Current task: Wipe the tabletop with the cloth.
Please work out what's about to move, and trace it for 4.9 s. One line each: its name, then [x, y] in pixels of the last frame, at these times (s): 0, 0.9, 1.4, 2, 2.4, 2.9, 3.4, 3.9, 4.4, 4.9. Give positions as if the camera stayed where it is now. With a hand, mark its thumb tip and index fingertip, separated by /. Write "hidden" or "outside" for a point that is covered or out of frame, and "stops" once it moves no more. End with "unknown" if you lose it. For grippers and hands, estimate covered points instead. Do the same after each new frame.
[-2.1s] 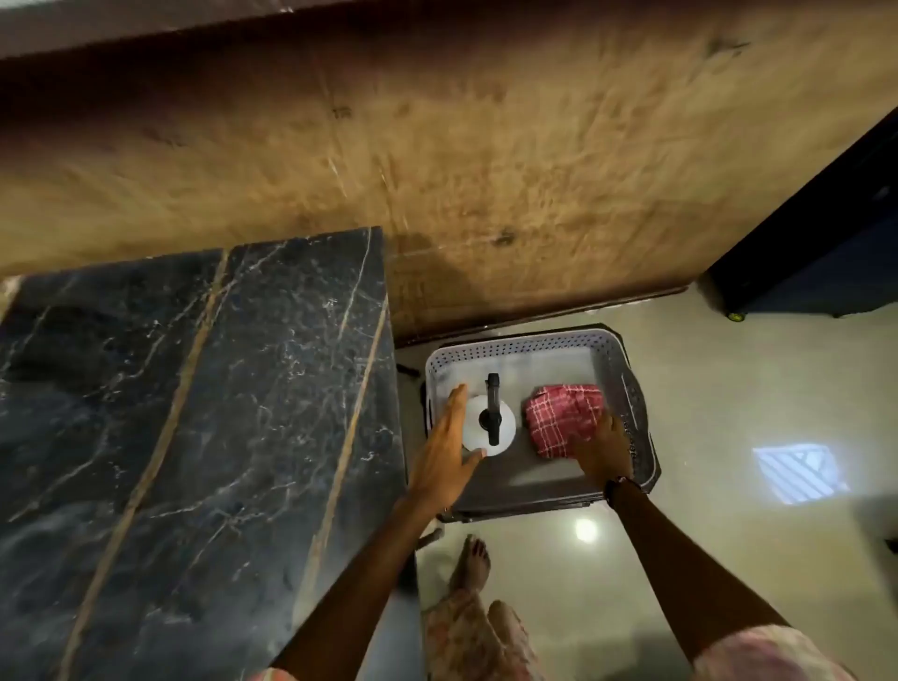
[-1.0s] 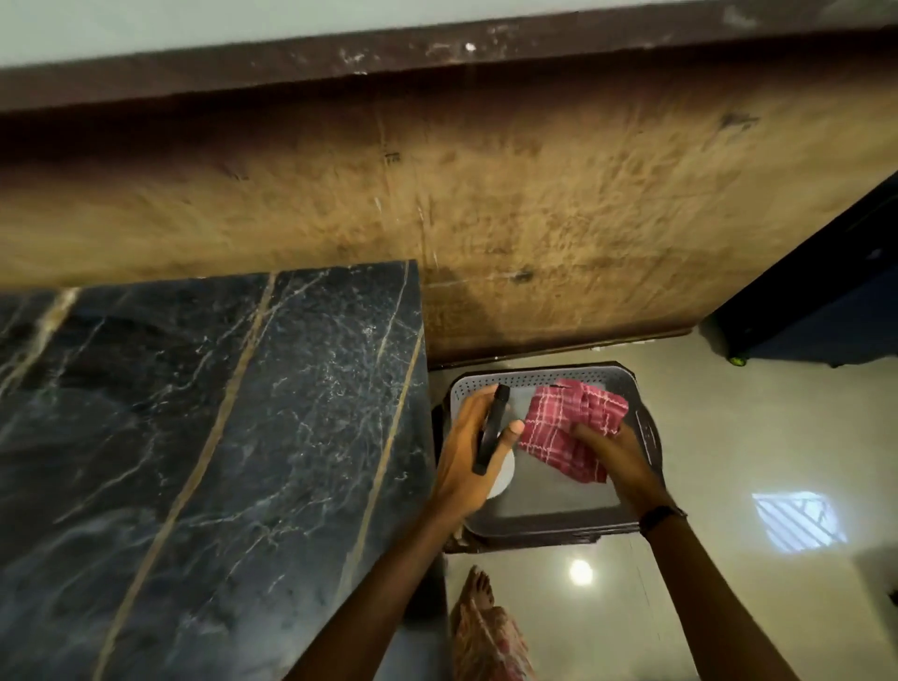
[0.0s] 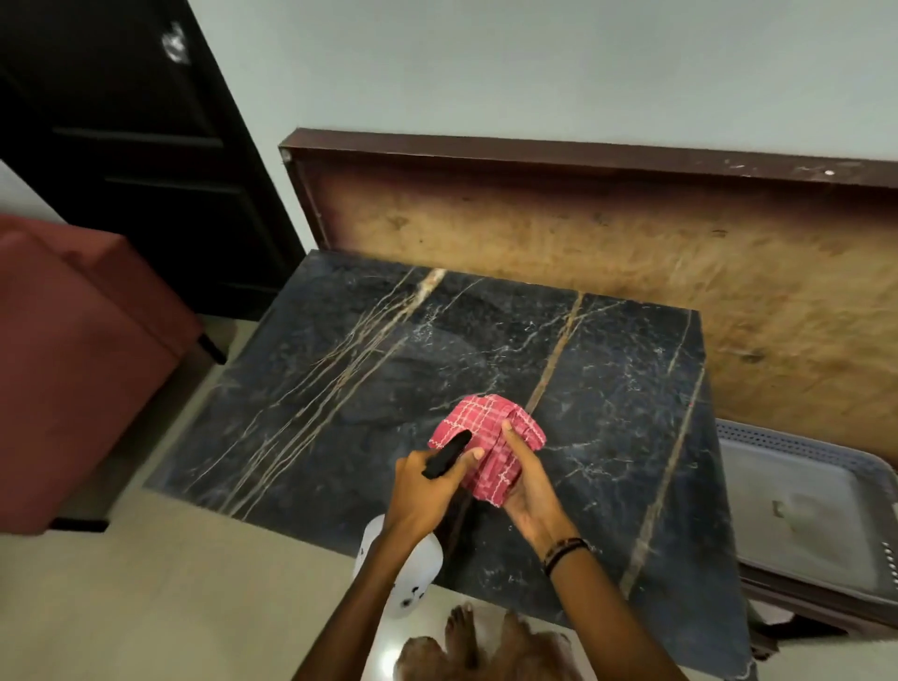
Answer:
white spray bottle with black nozzle: [408, 542] [313, 541] [165, 511] [64, 514] [36, 511] [43, 493] [44, 468] [64, 452] [96, 439] [130, 414]
red checked cloth: [487, 441] [403, 418] [286, 415] [221, 429] [222, 471] [205, 433] [220, 410] [240, 442] [225, 430] [242, 358]
left hand: [481, 451]/[463, 482] [385, 431]/[379, 454] [262, 428]/[267, 423] [118, 429]/[131, 423] [86, 425]/[95, 425] [98, 416]/[98, 418] [100, 398]/[95, 401] [116, 385]/[119, 390] [145, 374]/[154, 389] [172, 353]/[182, 373]
right hand: [501, 426]/[479, 427] [419, 390]/[398, 402] [299, 388]/[282, 400] [215, 447]/[220, 419] [195, 496]/[221, 459] [182, 458]/[202, 425] [203, 433]/[219, 403] [231, 466]/[235, 434] [208, 457]/[220, 432] [223, 376]/[237, 352]

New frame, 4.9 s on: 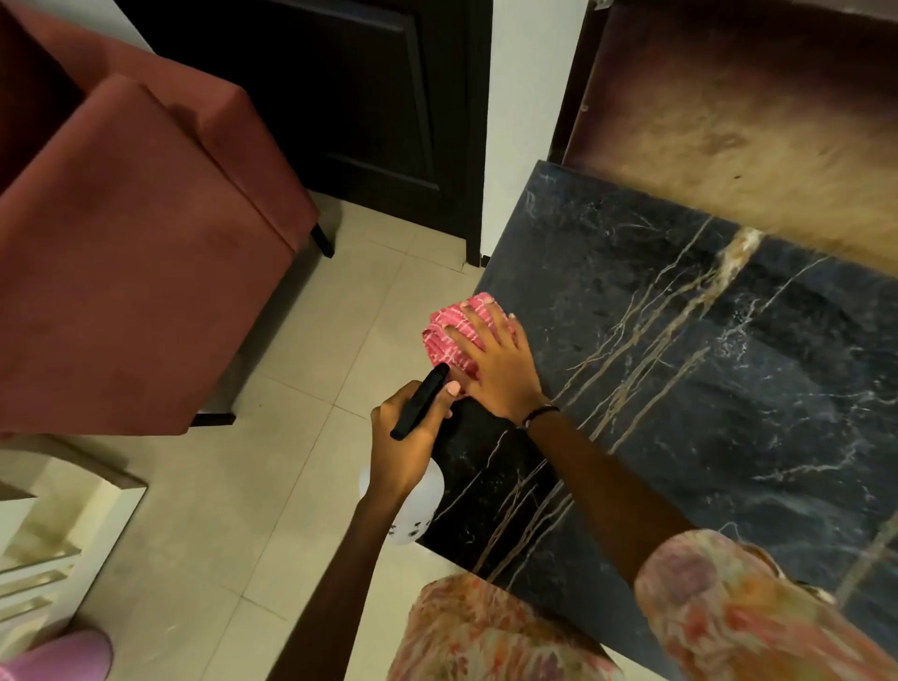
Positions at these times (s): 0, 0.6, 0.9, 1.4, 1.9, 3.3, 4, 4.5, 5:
white spray bottle with black nozzle: [406, 480] [450, 416] [464, 393] [488, 363] [508, 334] [527, 331] [552, 346] [571, 349] [566, 375]
red checked cloth: [463, 337] [511, 312] [513, 344] [518, 245] [559, 252] [645, 213] [685, 238] [779, 250] [782, 337]
left hand: [450, 384]/[451, 405] [501, 322]/[492, 346] [511, 308]/[505, 318] [536, 277]/[524, 305] [555, 252]/[550, 274] [576, 274]/[570, 280] [604, 286]/[598, 297] [630, 292]/[621, 305] [626, 315]/[621, 327]
right hand: [449, 367]/[455, 327] [501, 341]/[507, 303] [487, 372]/[489, 329] [504, 270]/[513, 237] [550, 274]/[556, 236] [618, 221]/[637, 196] [659, 250]/[677, 222] [754, 252]/[777, 233] [758, 346]/[776, 320]

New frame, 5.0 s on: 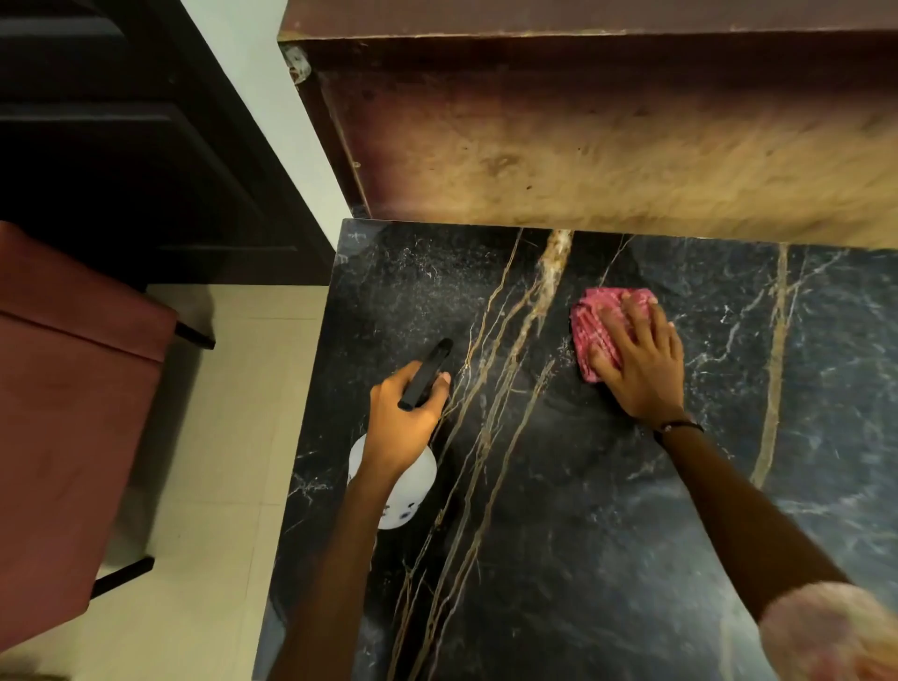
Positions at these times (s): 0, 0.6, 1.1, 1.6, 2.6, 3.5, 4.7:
white spray bottle with black nozzle: [398, 462] [377, 525] [362, 572] [342, 624] outside outside outside
red checked cloth: [612, 330] [573, 397] [476, 469] [433, 452] [529, 591] [549, 584] [727, 651]
left hand: [441, 376]/[443, 388] [428, 431]/[433, 443] [417, 470]/[421, 484] [399, 514]/[401, 525] [376, 634]/[376, 651] outside outside
right hand: [593, 347]/[605, 313] [554, 418]/[566, 374] [467, 504]/[465, 450] [412, 491]/[420, 440] [511, 629]/[519, 560] [523, 620]/[536, 557] outside/[710, 614]

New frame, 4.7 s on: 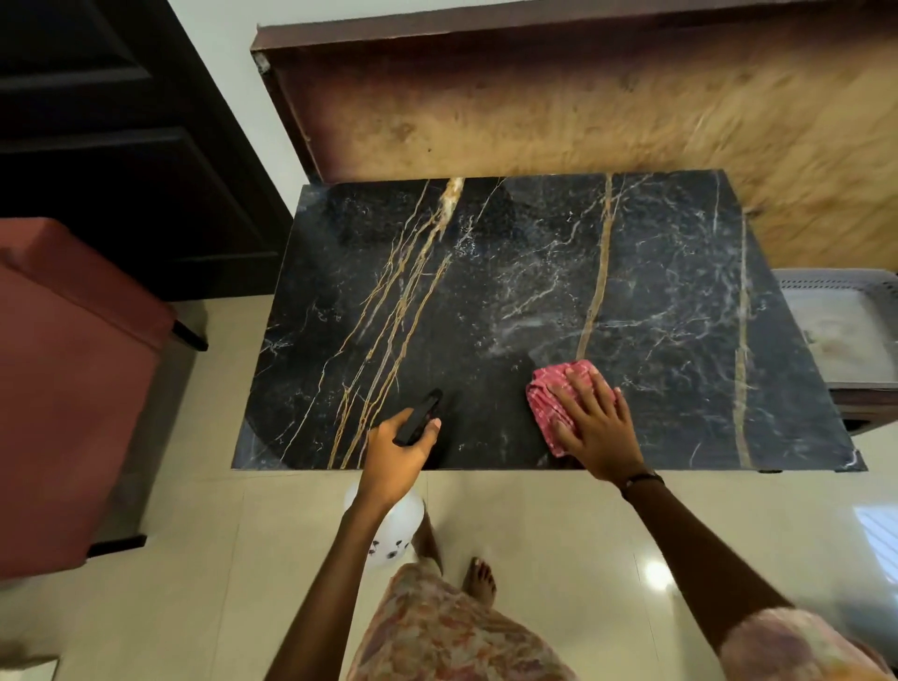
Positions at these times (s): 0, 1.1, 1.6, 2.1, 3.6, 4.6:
white spray bottle with black nozzle: [390, 501] [435, 383] [431, 362] [428, 331] [456, 247] [473, 234]
red checked cloth: [565, 403] [547, 383] [488, 327] [514, 264] [494, 205] [583, 186]
left hand: [437, 419]/[438, 419] [481, 327]/[482, 333] [474, 309]/[474, 314] [469, 279]/[467, 285] [488, 201]/[484, 215] [506, 189]/[502, 204]
right hand: [556, 417]/[558, 390] [550, 406]/[536, 373] [479, 345]/[475, 328] [501, 278]/[505, 260] [490, 221]/[487, 208] [570, 192]/[579, 181]

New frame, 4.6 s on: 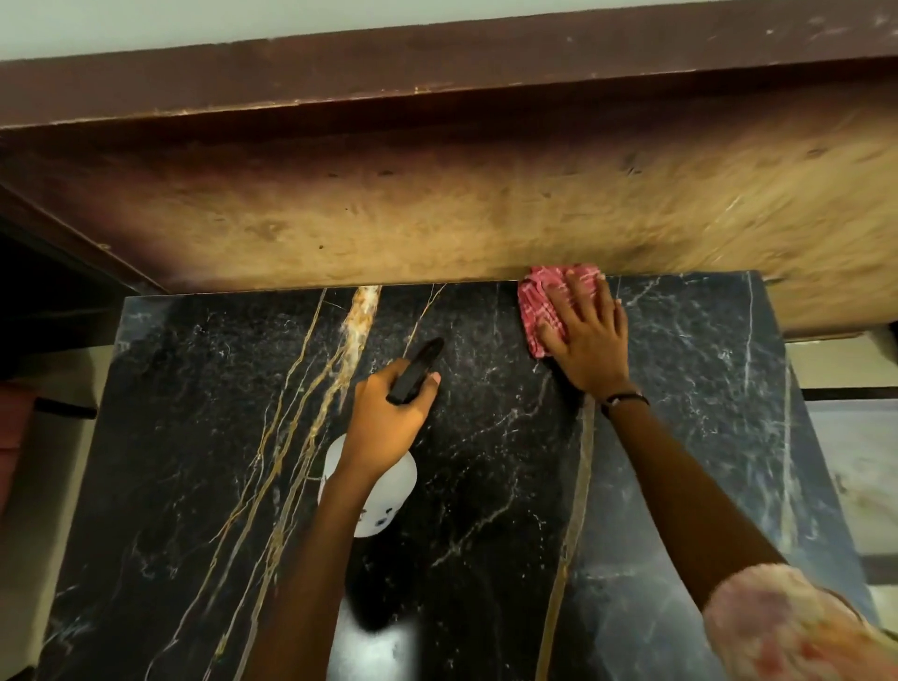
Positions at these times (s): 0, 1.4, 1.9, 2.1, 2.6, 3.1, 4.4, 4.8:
white spray bottle with black nozzle: [375, 466] [537, 475] [589, 495] [603, 511] [629, 543] [615, 599] outside outside
red checked cloth: [558, 307] [628, 310] [709, 340] [679, 390] [744, 372] [777, 410] [613, 413] [634, 572]
left hand: [431, 372]/[427, 389] [596, 389]/[581, 404] [653, 408]/[638, 421] [667, 424]/[651, 436] [696, 456]/[676, 468] [681, 500]/[669, 512] [599, 595]/[587, 597] [593, 611]/[586, 624]
right hand: [539, 324]/[552, 292] [614, 334]/[618, 298] [685, 358]/[694, 323] [672, 418]/[672, 376] [721, 394]/[728, 354] [750, 430]/[754, 391] [601, 445]/[594, 403] [643, 615]/[617, 556]

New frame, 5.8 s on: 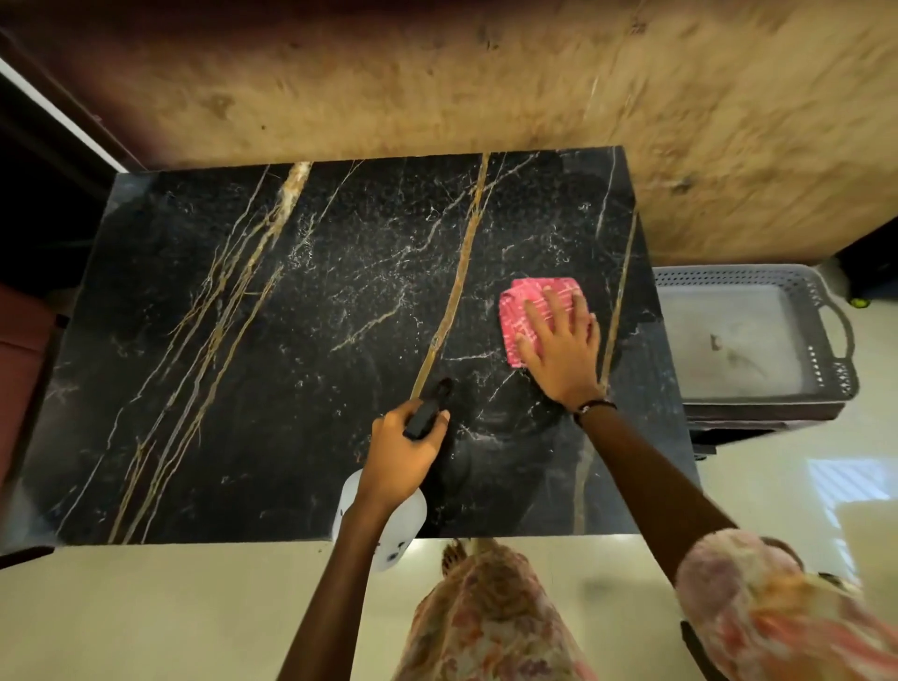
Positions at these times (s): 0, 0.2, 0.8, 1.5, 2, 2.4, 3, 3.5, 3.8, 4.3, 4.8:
white spray bottle with black nozzle: [386, 500] [401, 508] [447, 509] [492, 550] [461, 617] [424, 649] [357, 680] [359, 666] [387, 646] [445, 590] [484, 526]
red checked cloth: [540, 319] [554, 395] [598, 357] [587, 490] [605, 394] [539, 503] [451, 508] [472, 450] [537, 504] [670, 490] [691, 523]
left hand: [444, 413]/[443, 418] [460, 421]/[460, 426] [496, 420]/[491, 428] [546, 459]/[537, 472] [511, 506]/[513, 514] [477, 535]/[474, 543] [407, 562]/[407, 574] [418, 549]/[416, 558] [452, 539]/[449, 551] [510, 494]/[508, 500] [548, 440]/[546, 441]
right hand: [520, 340]/[529, 303] [546, 423]/[548, 382] [593, 382]/[592, 346] [586, 528]/[571, 485] [583, 421]/[589, 379] [540, 541]/[528, 493] [452, 549]/[439, 500] [456, 482]/[456, 437] [529, 539]/[532, 491] [642, 504]/[673, 480] [675, 544]/[712, 516]

